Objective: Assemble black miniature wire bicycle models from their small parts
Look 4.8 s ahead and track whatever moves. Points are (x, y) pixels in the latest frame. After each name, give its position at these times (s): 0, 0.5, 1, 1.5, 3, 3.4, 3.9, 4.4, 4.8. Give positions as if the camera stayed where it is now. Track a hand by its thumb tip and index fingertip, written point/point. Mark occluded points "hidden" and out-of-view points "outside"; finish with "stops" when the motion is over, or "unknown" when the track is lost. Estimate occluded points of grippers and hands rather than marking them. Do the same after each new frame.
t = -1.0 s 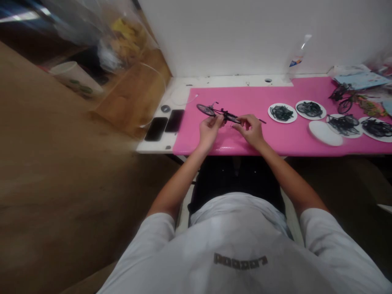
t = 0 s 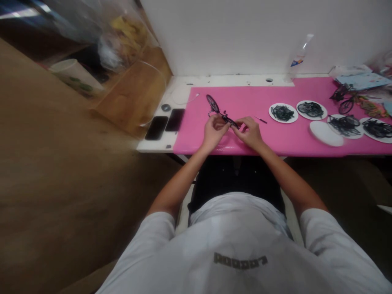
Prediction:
left hand: (232, 123)/(223, 118) (232, 124)/(225, 118) (229, 122)/(225, 117) (229, 123)/(226, 118) (230, 124)/(226, 121) stops
right hand: (231, 127)/(233, 126) (233, 128)/(234, 129) (233, 128)/(232, 128) (233, 130)/(227, 123) (228, 135)/(231, 126) (228, 134)/(231, 127) (225, 135)/(231, 127) (228, 134)/(231, 128) (230, 130)/(230, 127)

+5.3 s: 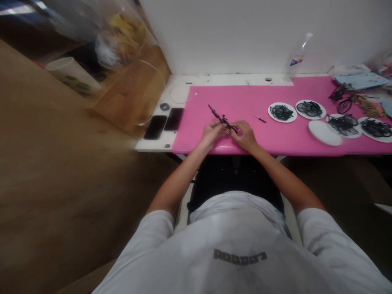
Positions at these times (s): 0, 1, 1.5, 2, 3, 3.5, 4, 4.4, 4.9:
right hand: (230, 130)/(228, 127) (229, 133)/(230, 127) (228, 132)/(230, 122) (227, 132)/(229, 118) (227, 131)/(229, 123) (239, 120)/(237, 119) (237, 129)/(232, 124) (236, 128)/(232, 128) (237, 128)/(234, 128)

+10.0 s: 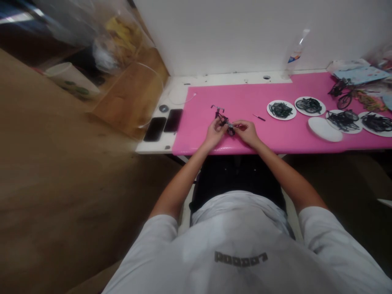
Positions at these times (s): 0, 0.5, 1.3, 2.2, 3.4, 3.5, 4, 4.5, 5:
left hand: (228, 124)/(225, 116) (229, 123)/(222, 115) (228, 123)/(226, 119) (224, 119)/(224, 122) (220, 114)/(224, 123) (220, 114)/(224, 123) (222, 119)/(222, 123) stops

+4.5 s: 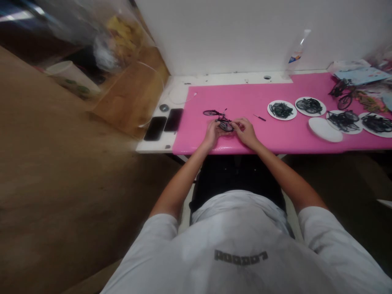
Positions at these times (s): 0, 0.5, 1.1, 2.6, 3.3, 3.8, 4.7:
black miniature bicycle model: (220, 119) (220, 119) (219, 119) (213, 115) (209, 114) (209, 116) (214, 119)
left hand: (221, 118)/(222, 122) (220, 119)/(222, 122) (220, 116)/(221, 122) (223, 119)/(217, 118) (221, 119)/(212, 117) (219, 117)/(212, 118) (223, 119)/(215, 118)
right hand: (231, 123)/(230, 125) (231, 123)/(230, 125) (230, 126)/(229, 127) (239, 129)/(233, 120) (234, 127)/(235, 124) (235, 127)/(233, 126) (231, 126)/(228, 126)

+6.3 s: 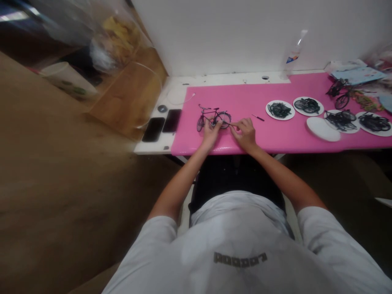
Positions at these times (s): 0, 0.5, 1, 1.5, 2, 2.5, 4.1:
right hand: (231, 126)/(229, 125) (231, 125)/(229, 126) (230, 126)/(228, 127) (228, 129)/(225, 128) (231, 126)/(225, 124) (231, 125)/(227, 126) (247, 121)/(245, 122)

